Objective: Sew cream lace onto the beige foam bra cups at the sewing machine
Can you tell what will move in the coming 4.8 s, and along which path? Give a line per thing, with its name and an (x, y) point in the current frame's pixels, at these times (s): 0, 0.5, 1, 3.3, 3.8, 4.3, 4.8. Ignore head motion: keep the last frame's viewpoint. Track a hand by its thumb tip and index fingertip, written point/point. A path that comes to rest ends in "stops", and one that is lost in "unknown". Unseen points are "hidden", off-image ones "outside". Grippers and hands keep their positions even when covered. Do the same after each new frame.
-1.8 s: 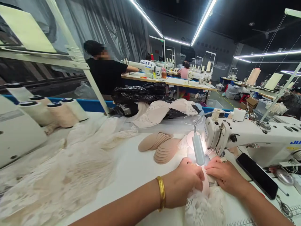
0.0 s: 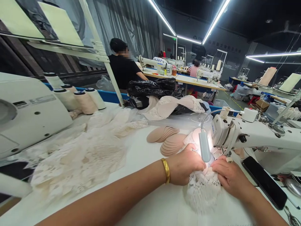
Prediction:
beige foam bra cup with cream lace: (203, 182) (205, 175) (205, 175) (204, 165) (204, 164) (203, 163) (203, 157)
left hand: (188, 175)/(199, 178) (199, 170)/(199, 171) unknown
right hand: (221, 171)/(212, 174) (224, 162)/(215, 160) (218, 172)/(214, 180) (219, 165)/(212, 165) (220, 161)/(217, 158) (220, 162)/(217, 162) (219, 166)/(215, 163)

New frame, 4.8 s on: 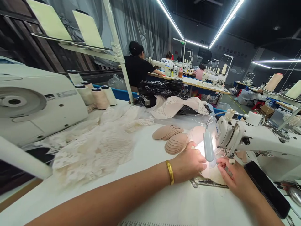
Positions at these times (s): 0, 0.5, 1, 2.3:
beige foam bra cup with cream lace: (205, 158) (206, 169) (206, 160) (206, 159)
left hand: (201, 168)/(199, 171) (202, 175)/(197, 179) (205, 162)/(201, 166) (201, 164)/(201, 171)
right hand: (221, 168)/(216, 165) (218, 176)/(212, 180) (217, 168)/(211, 168) (217, 168)/(210, 165)

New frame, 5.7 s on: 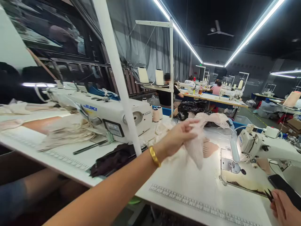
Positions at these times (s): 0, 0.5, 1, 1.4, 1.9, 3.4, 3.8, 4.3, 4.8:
orange thread snips: hidden (226, 182) (261, 190) (272, 193) stops
cream lace piece: hidden (202, 206) (204, 169) (207, 179) (198, 182) (211, 186) (211, 188) (209, 187) (225, 165)
beige foam bra cup: hidden hidden hidden hidden (199, 140) (202, 139) (202, 139) (222, 173) (227, 159)
cream lace piece: hidden hidden hidden (200, 169) (175, 148) (169, 144) stops

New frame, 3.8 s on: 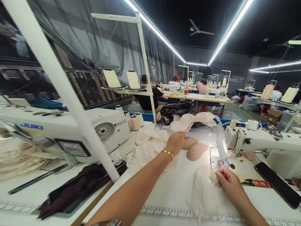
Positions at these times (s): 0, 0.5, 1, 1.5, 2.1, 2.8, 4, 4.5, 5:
cream lace piece: (205, 190) (202, 191) (215, 165) (202, 164) (202, 167) (203, 166) (206, 161) (215, 186) (215, 187)
beige foam bra cup: (189, 143) (212, 174) (215, 159) (218, 171) (220, 173) (220, 171) (219, 165) (216, 187) (219, 189)
left hand: (193, 136)/(191, 133) (208, 175)/(210, 171) (206, 157)/(205, 160) (211, 172)/(211, 178) (217, 172)/(215, 178) (217, 170)/(215, 175) (212, 166)/(217, 168) (206, 176)/(206, 174) (209, 172)/(212, 175)
right hand: (216, 170)/(217, 180) (218, 171)/(217, 176) (228, 166)/(223, 165) unknown

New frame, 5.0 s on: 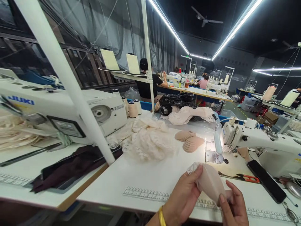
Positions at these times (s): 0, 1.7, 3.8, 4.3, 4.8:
cream lace piece: (207, 179) (218, 181) (218, 168) (219, 164) (215, 163)
beige foam bra cup: (211, 181) (216, 171) (216, 165) (217, 162) (215, 162)
left hand: (204, 164)/(206, 167) (210, 174)/(206, 178) unknown
right hand: (222, 195)/(225, 184) (223, 165)/(218, 167) (228, 167)/(221, 167) (228, 162)/(223, 161) (225, 169)/(216, 164)

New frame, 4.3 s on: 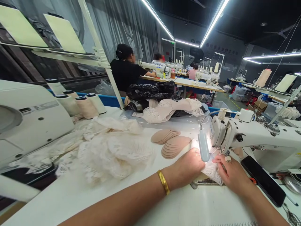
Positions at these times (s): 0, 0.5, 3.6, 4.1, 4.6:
cream lace piece: (210, 168) (204, 169) (206, 165) (202, 156) (198, 148)
beige foam bra cup: (207, 166) (204, 168) (205, 163) (202, 155) (199, 148)
cream lace piece: (113, 157) (113, 157) (113, 157) (113, 157) (94, 155)
right hand: (221, 164)/(214, 164) (216, 175)/(205, 171) (215, 171)/(210, 175) unknown

